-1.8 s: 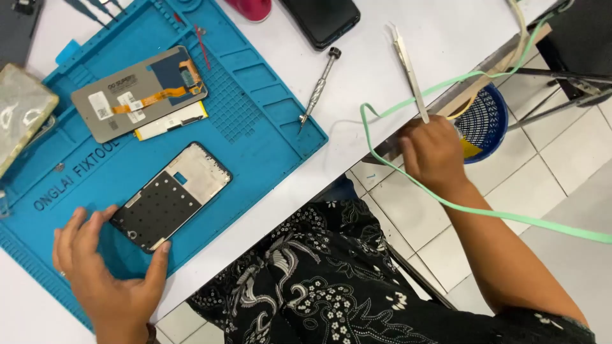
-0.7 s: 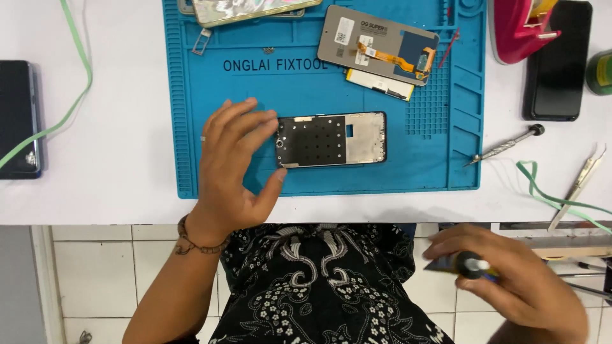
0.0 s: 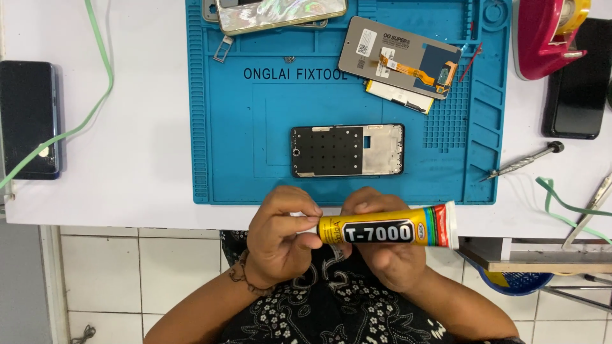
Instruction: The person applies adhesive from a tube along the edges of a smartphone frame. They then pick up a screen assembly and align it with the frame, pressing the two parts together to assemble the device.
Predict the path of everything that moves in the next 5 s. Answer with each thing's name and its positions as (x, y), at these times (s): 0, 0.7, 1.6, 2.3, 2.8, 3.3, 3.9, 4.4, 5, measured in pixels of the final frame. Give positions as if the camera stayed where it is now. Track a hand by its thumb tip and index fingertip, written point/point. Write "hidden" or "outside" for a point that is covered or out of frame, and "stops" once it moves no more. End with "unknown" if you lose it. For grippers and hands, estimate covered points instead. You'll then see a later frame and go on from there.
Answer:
yellow T-7000 glue tube: (382, 229) (384, 190) (346, 215) (361, 167) (378, 174) (409, 164) (407, 157) (406, 157) (398, 158)
small white glue cap with pin: (308, 226) (250, 173) (161, 148) stops
green rotary tool with metal rod: hidden hidden hidden outside outside outside (554, 186) (549, 182) (547, 187)
left hand: (314, 241)/(313, 223) (229, 156)/(245, 203) (289, 203)/(312, 168) (361, 171)/(376, 152) (379, 182)/(393, 165) (418, 176)/(415, 162) (411, 164)/(420, 150) (416, 167)/(417, 146) (428, 179)/(399, 136)
right hand: (383, 258)/(359, 212) (365, 195)/(367, 175) (331, 203)/(357, 189) outside unknown

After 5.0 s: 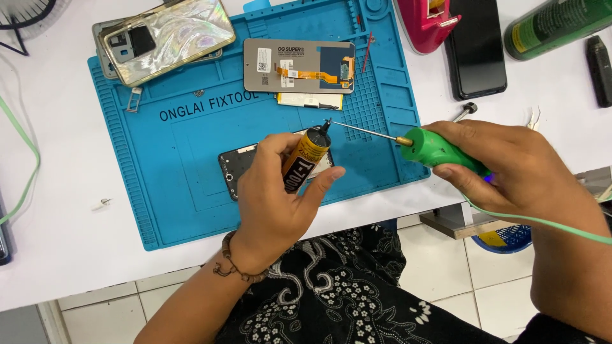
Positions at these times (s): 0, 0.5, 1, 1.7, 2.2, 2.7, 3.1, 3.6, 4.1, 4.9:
black and silver smartphone frame: (251, 162) (251, 162) (251, 162) (251, 162) (251, 162) (251, 162) (251, 162) (272, 164) (219, 170) (234, 224)
yellow T-7000 glue tube: (304, 161) (303, 156) (303, 158) (271, 163) (269, 166) (244, 161) (345, 209) (369, 166) (379, 168) (377, 175)
green rotary tool with metal rod: (441, 152) (441, 156) (442, 155) outside outside hidden hidden hidden hidden hidden
left hand: (334, 173)/(303, 139) (323, 163)/(302, 139) (320, 166)/(300, 142) (278, 167)/(268, 148) (267, 177)/(248, 137) (236, 176)/(202, 156) (333, 236)/(305, 208) (242, 206)/(219, 145) (218, 210)/(168, 134) (170, 192)/(248, 148)
right hand: (438, 172)/(429, 131) (441, 175)/(429, 135) (441, 173)/(430, 137) outside outside (552, 221)/(540, 216) (365, 207)/(334, 185) (361, 179)/(352, 153) (372, 185)/(363, 155) (355, 190)/(360, 157)

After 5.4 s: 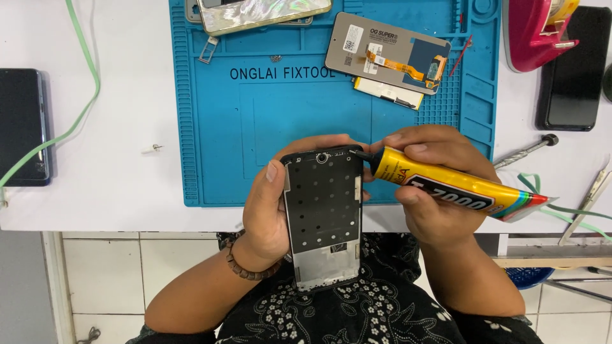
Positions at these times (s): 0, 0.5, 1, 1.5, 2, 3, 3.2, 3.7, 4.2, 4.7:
black and silver smartphone frame: (324, 216) (323, 216) (322, 215) (320, 213) (318, 207) (312, 200) (312, 201) (312, 201) (309, 183) (303, 173)
yellow T-7000 glue tube: (449, 185) (448, 180) (449, 179) (444, 177) (432, 174) (409, 167) (408, 166) (407, 165) (373, 154) (346, 143)
left hand: (279, 162)/(346, 141) (279, 161)/(344, 142) (276, 163)/(344, 141) (272, 162)/(335, 138) (269, 157)/(327, 131) (257, 153)/(314, 125) (255, 154)/(314, 125) (254, 152)/(313, 126) (303, 162)/(295, 116) (289, 146)/(284, 110)
right hand: (403, 192)/(409, 152) (400, 184)/(406, 146) (401, 180)/(404, 147) (398, 174)/(405, 144) (388, 166)/(392, 140) (359, 163)/(368, 139) (358, 165)/(366, 139) (358, 164)/(367, 140) (330, 155)/(333, 129) (317, 138)/(314, 119)

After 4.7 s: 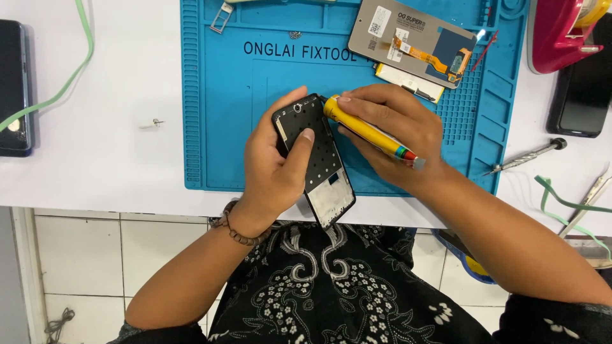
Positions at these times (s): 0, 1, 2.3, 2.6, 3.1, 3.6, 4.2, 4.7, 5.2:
yellow T-7000 glue tube: (371, 132) (371, 147) (389, 154) (387, 156) (383, 169) (390, 183) (396, 199) (402, 217) (407, 232)
right hand: (339, 125)/(342, 104) (344, 139)/(343, 118) (352, 146)/(356, 124) (351, 148)/(355, 128) (351, 160)/(354, 141) (359, 171)/(359, 154) (363, 188)/(368, 169) (373, 205)/(375, 187) (378, 222)/(381, 203)

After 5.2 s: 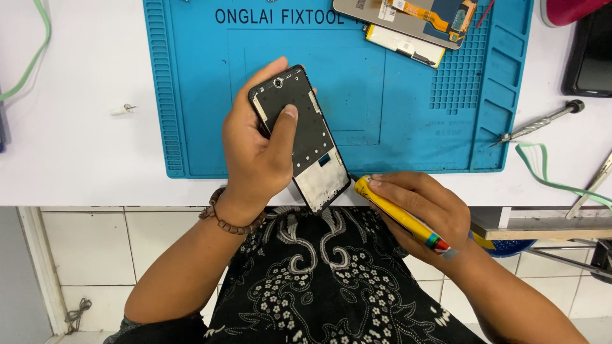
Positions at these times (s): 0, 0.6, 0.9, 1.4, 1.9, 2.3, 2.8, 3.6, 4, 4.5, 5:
black and silver smartphone frame: (299, 139) (300, 139) (274, 118) (269, 148) (263, 157) (262, 156) (264, 156) (265, 157) (267, 157) (271, 159) (281, 168)
yellow T-7000 glue tube: (403, 215) (405, 219) (465, 179) (431, 130) (418, 114) (389, 124) (386, 126) (389, 139) (395, 151) (403, 169) (407, 167)
left hand: (291, 105)/(282, 64) (292, 107)/(283, 66) (249, 104)/(221, 55) (283, 178)/(195, 109) (295, 186)/(171, 129) (297, 186)/(195, 128) (299, 186)/(193, 127) (300, 186)/(196, 131) (300, 186)/(196, 132) (305, 185)/(203, 137) (308, 193)/(223, 168)
right hand: (371, 205)/(373, 185) (373, 216)/(370, 188) (420, 173)/(421, 149) (377, 136)/(384, 108) (358, 129)/(372, 96) (344, 122)/(347, 101) (342, 124)/(345, 101) (348, 131)/(349, 111) (353, 145)/(356, 125) (362, 162)/(363, 142) (363, 162)/(364, 145)

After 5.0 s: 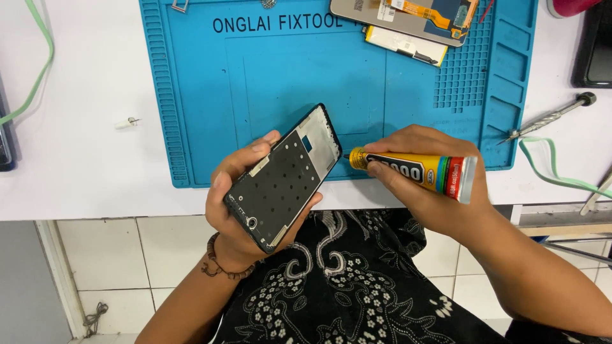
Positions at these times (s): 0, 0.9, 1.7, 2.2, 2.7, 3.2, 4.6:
black and silver smartphone frame: (284, 177) (279, 181) (289, 146) (300, 148) stops
yellow T-7000 glue tube: (413, 170) (474, 135) (437, 131) (379, 107) (371, 102) (364, 116) (381, 157)
left hand: (313, 200)/(225, 181) (246, 191)/(242, 136) (297, 164)/(245, 95) (299, 148)/(263, 86) stops
right hand: (367, 167)/(368, 149) (420, 147)/(452, 108) (383, 131)/(394, 103) (330, 103)/(336, 80) (324, 99)/(327, 76) (322, 104)/(324, 92) (341, 144)/(344, 131)

